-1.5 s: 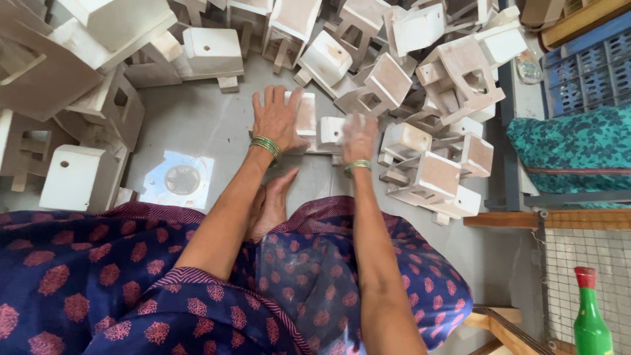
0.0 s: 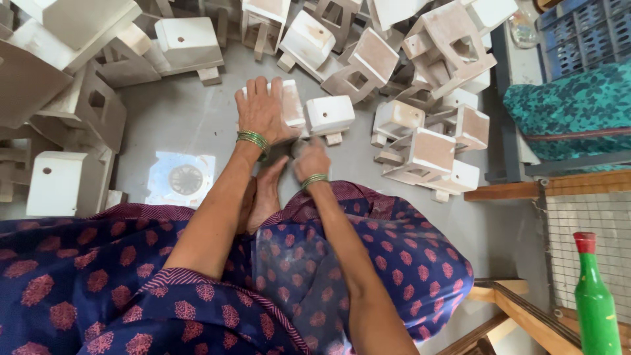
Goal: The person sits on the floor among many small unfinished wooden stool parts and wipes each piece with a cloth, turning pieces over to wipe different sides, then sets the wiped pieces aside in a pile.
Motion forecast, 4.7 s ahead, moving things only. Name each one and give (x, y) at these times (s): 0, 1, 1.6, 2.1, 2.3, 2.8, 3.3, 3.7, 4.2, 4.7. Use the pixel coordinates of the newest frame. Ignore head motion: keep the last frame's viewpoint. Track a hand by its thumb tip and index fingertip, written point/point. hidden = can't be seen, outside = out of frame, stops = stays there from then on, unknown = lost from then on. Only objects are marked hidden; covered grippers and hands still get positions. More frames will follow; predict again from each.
wooden toy engine with white hood: (301, 116) (293, 123) (302, 148) (305, 147) (304, 148) (303, 142) stops
grey wiping cloth: (302, 148) (345, 145) (317, 135) (320, 137) (330, 138) (305, 110) (285, 96) (321, 136) (309, 151) (309, 156)
left hand: (295, 133)/(278, 80) (295, 131)/(273, 78) (308, 130)/(299, 107) (308, 128)/(297, 100) (307, 128)/(296, 104) (288, 81)/(281, 86) (269, 59)/(287, 78) (295, 80)/(284, 85) (293, 91)/(284, 88) (294, 93)/(285, 86)
right hand: (304, 155)/(311, 140) (342, 134)/(343, 128) (308, 126)/(312, 124) (318, 134)/(321, 136) (324, 136)/(323, 138) (308, 102)/(309, 95) (287, 101)/(282, 91) (318, 123)/(316, 114) (307, 138)/(315, 119) (306, 153)/(307, 144)

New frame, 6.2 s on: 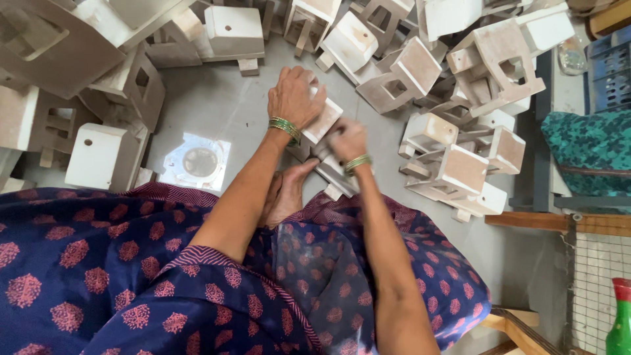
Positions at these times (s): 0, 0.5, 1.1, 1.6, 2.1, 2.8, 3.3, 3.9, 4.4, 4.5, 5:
wooden toy engine with white hood: (324, 141) (320, 119) (316, 115) (317, 117) (321, 126) (323, 131) (324, 139) (321, 136) (324, 134) stops
grey wiping cloth: (330, 146) (334, 134) (331, 136) (380, 128) (383, 136) (382, 147) (385, 143) (332, 117) (356, 135) (333, 126) (341, 149)
left hand: (322, 90)/(313, 87) (310, 81)/(295, 74) (310, 105)/(300, 52) (303, 134)/(286, 81) (305, 77)/(290, 95) (310, 91)/(295, 93) (299, 88)/(282, 95) (307, 91)/(295, 99) (303, 90)/(296, 98) (302, 89)/(294, 98) (299, 86)/(290, 92)
right hand: (332, 132)/(331, 127) (330, 150)/(340, 124) (340, 144)/(332, 124) (372, 135)/(394, 130) (382, 133)/(396, 133) (382, 143)/(396, 140) (384, 140)/(385, 138) (326, 128)/(339, 109) (347, 139)/(361, 119) (328, 128)/(343, 107) (339, 137)/(349, 124)

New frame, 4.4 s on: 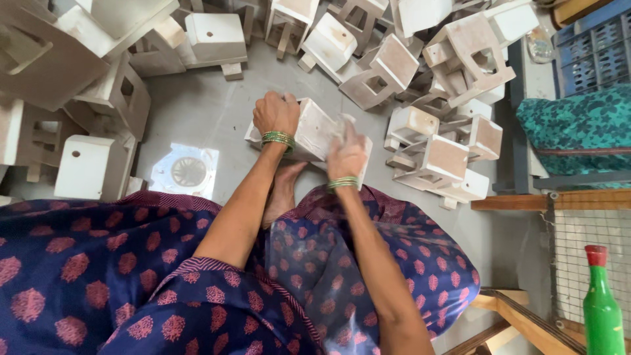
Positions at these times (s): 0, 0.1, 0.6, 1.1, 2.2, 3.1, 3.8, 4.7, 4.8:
grey wiping cloth: (343, 133) (321, 126) (330, 148) (347, 143) (354, 179) (378, 177) (368, 166) (361, 169) (361, 171)
left hand: (288, 92)/(282, 101) (287, 92)/(280, 100) (284, 89)/(275, 95) (282, 87)/(274, 93) (279, 87)/(275, 94) (279, 86)/(274, 90) (281, 84)/(276, 91) (294, 74)/(275, 96) (298, 75)/(277, 97)
right hand: (335, 137)/(348, 117) (316, 128)/(329, 107) (327, 137)/(336, 122) (342, 136)/(352, 134) (358, 181)/(361, 168) (379, 166)/(380, 159) (369, 141)/(367, 144) (349, 154)/(361, 145) (348, 154)/(366, 146)

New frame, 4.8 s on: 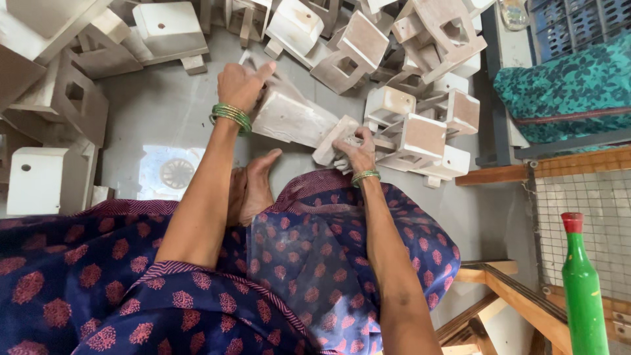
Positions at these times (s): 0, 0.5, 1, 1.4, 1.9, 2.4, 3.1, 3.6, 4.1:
wooden toy engine with white hood: (296, 113) (308, 90) (468, 89) (484, 101) (465, 106) (465, 110) (480, 104) stops
grey wiping cloth: (348, 158) (371, 132) (470, 155) (463, 158) (443, 160) (466, 175) (479, 160) (500, 141) (515, 128)
wooden toy engine with white hood: (32, 41) (32, 41) (32, 41) (32, 41) (32, 41) (32, 41) (32, 41) (16, 39) (6, 16)
left hand: (273, 65)/(253, 90) (279, 65)/(252, 79) (405, 123)/(397, 111) (412, 138)/(410, 128) (395, 146)/(393, 138) (395, 142)/(397, 131) (319, 110)/(329, 89) outside outside
right hand: (333, 141)/(350, 132) (357, 129)/(377, 110) (481, 141)/(506, 144) (473, 150)/(495, 150) (453, 154)/(477, 154) (468, 173)/(481, 164) (479, 157)/(495, 155) (492, 140)/(511, 136) (505, 126)/(529, 119)

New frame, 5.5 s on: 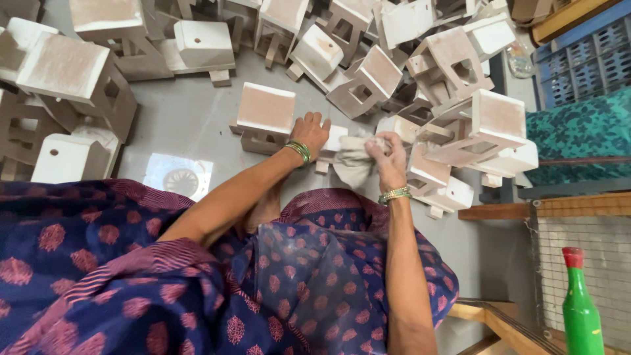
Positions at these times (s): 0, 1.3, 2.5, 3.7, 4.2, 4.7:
grey wiping cloth: (356, 161) (344, 127) (303, 112) (332, 137) (330, 143) (327, 137)
wooden toy engine with white hood: (288, 128) (297, 130) (313, 141) (311, 137) (307, 137) (304, 136)
left hand: (317, 140)/(328, 125) (280, 87)/(268, 95) (278, 125)/(278, 106) (278, 127)/(276, 109) (270, 124)/(270, 111) (267, 127)/(267, 111)
right hand: (372, 148)/(378, 140) (333, 125)/(340, 111) (291, 125)/(292, 101) (334, 141)/(335, 119) (340, 155)/(332, 131) (334, 134)/(334, 120)

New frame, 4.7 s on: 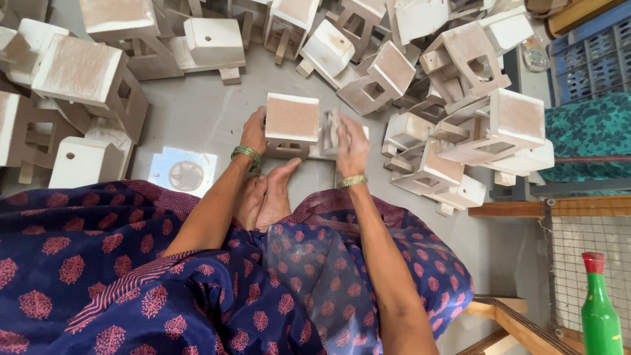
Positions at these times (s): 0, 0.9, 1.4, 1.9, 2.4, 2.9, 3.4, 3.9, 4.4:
grey wiping cloth: (333, 132) (337, 130) (370, 155) (365, 162) (302, 166) (362, 170) (329, 150) (332, 134) (331, 131)
left hand: (272, 123)/(273, 106) (317, 70)/(308, 64) (322, 125)/(318, 98) (321, 121)/(318, 95) (321, 120)/(318, 94) (323, 123)/(321, 97) (326, 121)/(324, 96) stops
right hand: (340, 130)/(340, 115) (342, 162)/(333, 131) (368, 131)/(369, 129) (367, 143)/(367, 140) (298, 167)/(306, 156) (370, 165)/(372, 164) (327, 153)/(323, 136) (317, 150)/(314, 133) (314, 141)/(316, 125)

